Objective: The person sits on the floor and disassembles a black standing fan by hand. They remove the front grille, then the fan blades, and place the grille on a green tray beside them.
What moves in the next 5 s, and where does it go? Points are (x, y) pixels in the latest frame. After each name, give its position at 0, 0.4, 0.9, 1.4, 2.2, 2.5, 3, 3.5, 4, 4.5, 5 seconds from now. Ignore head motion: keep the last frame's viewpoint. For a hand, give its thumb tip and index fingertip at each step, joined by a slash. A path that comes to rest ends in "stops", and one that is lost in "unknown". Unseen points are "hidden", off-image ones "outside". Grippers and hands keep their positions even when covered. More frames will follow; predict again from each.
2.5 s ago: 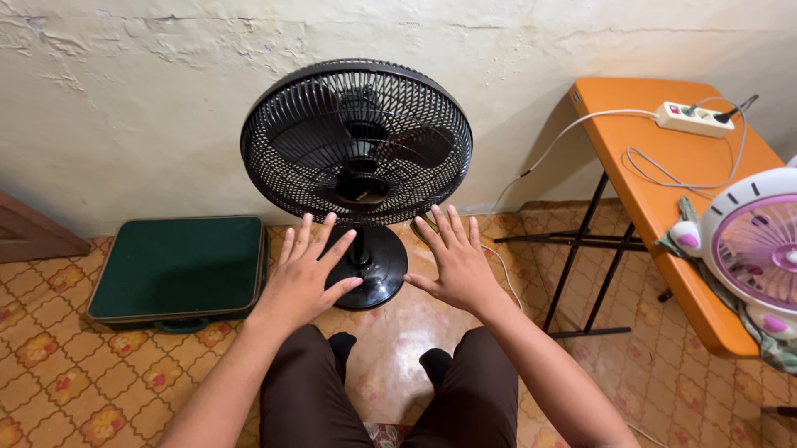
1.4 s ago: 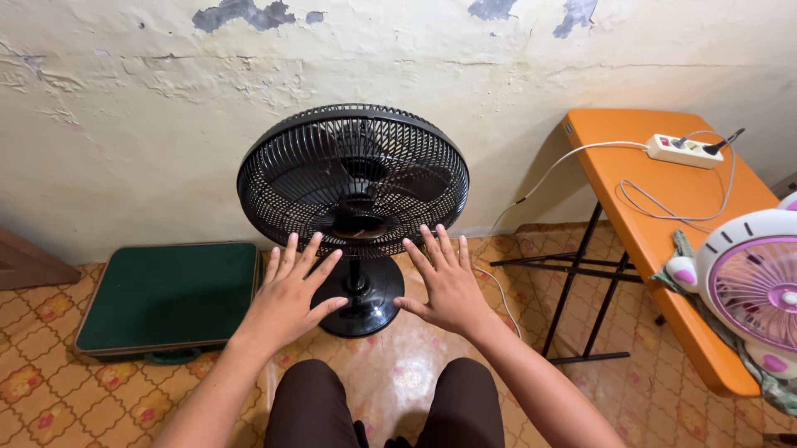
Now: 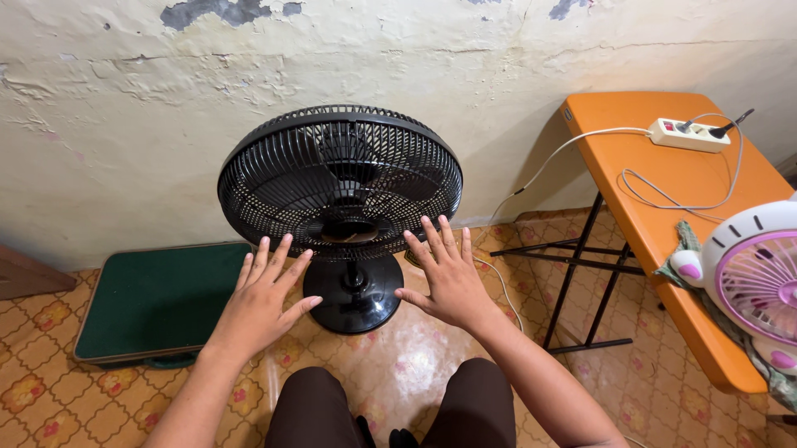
left hand: (318, 299)/(309, 250) (317, 289)/(307, 237) (313, 277)/(302, 224) (261, 220)/(223, 187) (283, 216)/(236, 179) (276, 211)/(232, 176) (236, 196)/(216, 188) (335, 126)/(336, 105) (344, 133)/(341, 119) (343, 134)/(341, 127) (346, 143)/(346, 130)
right hand: (395, 293)/(408, 231) (394, 281)/(407, 220) (404, 264)/(420, 203) (431, 211)/(464, 165) (437, 215)/(471, 172) (436, 216)/(468, 177) (425, 188)/(460, 141) (375, 173)/(403, 121) (377, 173)/(407, 129) (381, 178)/(410, 134) (373, 172)/(403, 141)

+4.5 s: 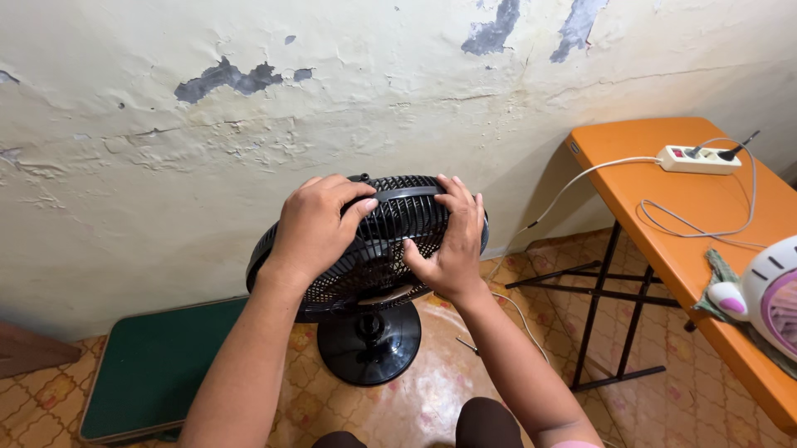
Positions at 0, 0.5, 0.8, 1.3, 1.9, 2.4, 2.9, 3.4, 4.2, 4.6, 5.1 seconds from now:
black standing fan: (369, 259) (373, 261) (381, 271) (379, 270) (373, 267) (378, 264) (385, 272) (387, 276) (390, 282) (396, 276) (395, 268)
left hand: (371, 202)/(368, 193) (375, 211)/(374, 196) (382, 214)/(379, 199) (384, 202)/(387, 192) (385, 194)/(386, 186) (389, 195)/(392, 183) (392, 193)/(386, 188) (392, 215)/(376, 188) (383, 206)/(415, 203) (422, 223)/(413, 210) (378, 216)/(368, 214)
right hand: (409, 239)/(438, 196) (401, 236)/(432, 203) (395, 238)/(428, 208) (386, 238)/(419, 206) (393, 232)/(420, 205) (394, 237)/(416, 220) (401, 240)/(425, 227) (400, 243)/(423, 231) (398, 256)/(425, 246) (405, 256)/(421, 239) (460, 230)/(471, 207)

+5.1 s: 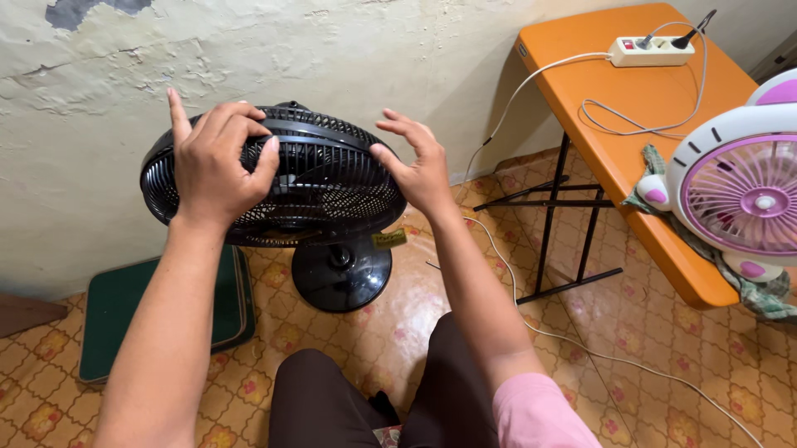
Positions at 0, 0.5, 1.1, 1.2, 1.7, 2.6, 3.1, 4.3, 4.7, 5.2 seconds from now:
black standing fan: (299, 193) (293, 192) (288, 189) (262, 175) (268, 184) (251, 193) (255, 198) (260, 189) (256, 178) (246, 174)
left hand: (273, 140)/(262, 140) (274, 141)/(269, 142) (287, 168)/(286, 167) (309, 165)/(305, 148) (323, 168)/(296, 144) (318, 189)/(291, 166) (312, 188)/(287, 166) (297, 203)/(274, 180) (290, 219)/(275, 208) (329, 244)/(285, 241)
right hand: (374, 148)/(380, 122) (356, 140)/(361, 134) (321, 136)/(335, 124) (314, 131)/(329, 123) (333, 156)/(335, 135) (326, 182)/(328, 158) (338, 189)/(330, 160) (365, 229)/(357, 181) (354, 233)/(348, 185) (346, 238)/(342, 189)

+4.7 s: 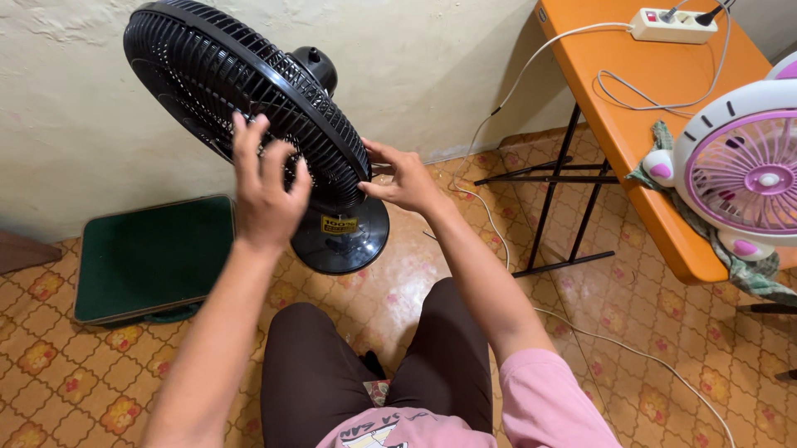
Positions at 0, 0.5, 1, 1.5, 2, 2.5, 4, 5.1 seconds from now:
black standing fan: (269, 119) (259, 116) (263, 115) (260, 118) (256, 122) (266, 119) (287, 130) (287, 142)
left hand: (302, 161)/(288, 147) (337, 195)/(293, 188) (333, 186)/(285, 190) (331, 194)/(286, 188) (334, 196)/(288, 196) (335, 199)/(292, 196) (328, 133)/(277, 69) (324, 137)/(285, 84)
right hand: (363, 186)/(360, 137) (354, 191)/(354, 140) (349, 187)/(355, 140) (353, 194)/(355, 149) (352, 194)/(353, 147) (328, 158)/(328, 110) (368, 130)/(363, 73) (320, 85)/(323, 61)

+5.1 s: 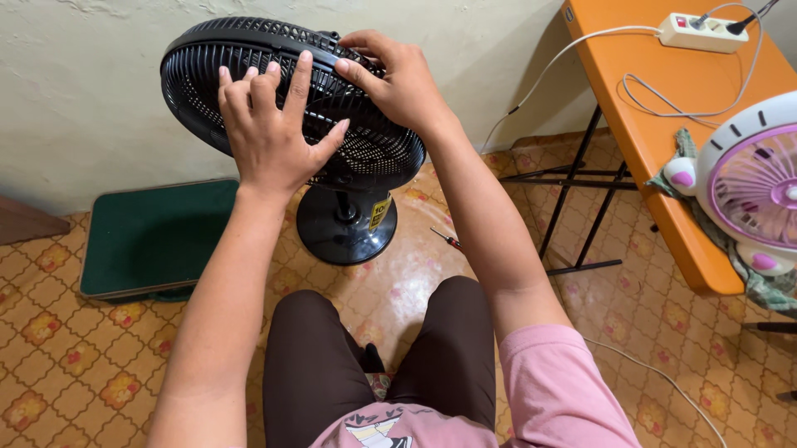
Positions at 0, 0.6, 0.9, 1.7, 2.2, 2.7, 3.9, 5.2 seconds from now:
left hand: (341, 119)/(305, 62) (331, 118)/(306, 70) (330, 120)/(315, 70) (367, 120)/(336, 80) (354, 119)/(361, 95) (355, 132)/(370, 107) (392, 152)/(364, 115) (373, 129)/(366, 125)
right hand: (340, 65)/(344, 40) (343, 68)/(347, 44) (350, 74)/(354, 49) (396, 114)/(395, 80) (397, 125)/(401, 92) (380, 121)/(387, 96) (394, 136)/(398, 89) (389, 144)/(395, 102)

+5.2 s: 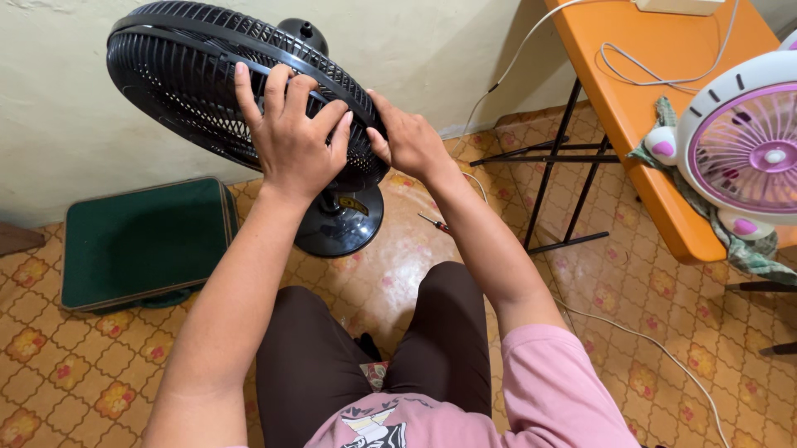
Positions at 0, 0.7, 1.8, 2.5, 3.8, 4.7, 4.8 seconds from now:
black standing fan: (261, 115) (260, 113) (260, 95) (261, 97) (257, 101) (275, 110) (276, 110)
left hand: (346, 116)/(339, 112) (342, 115)/(335, 110) (362, 182)/(355, 167) (366, 177)/(362, 157) (359, 171)/(346, 146) (253, 82)/(221, 21) (249, 81)/(219, 22)
right hand: (367, 132)/(371, 87) (372, 109)/(368, 67) (360, 164)/(367, 123) (366, 178)/(379, 133) (377, 169)/(381, 125) (395, 161)/(393, 125) (395, 161)/(394, 125)

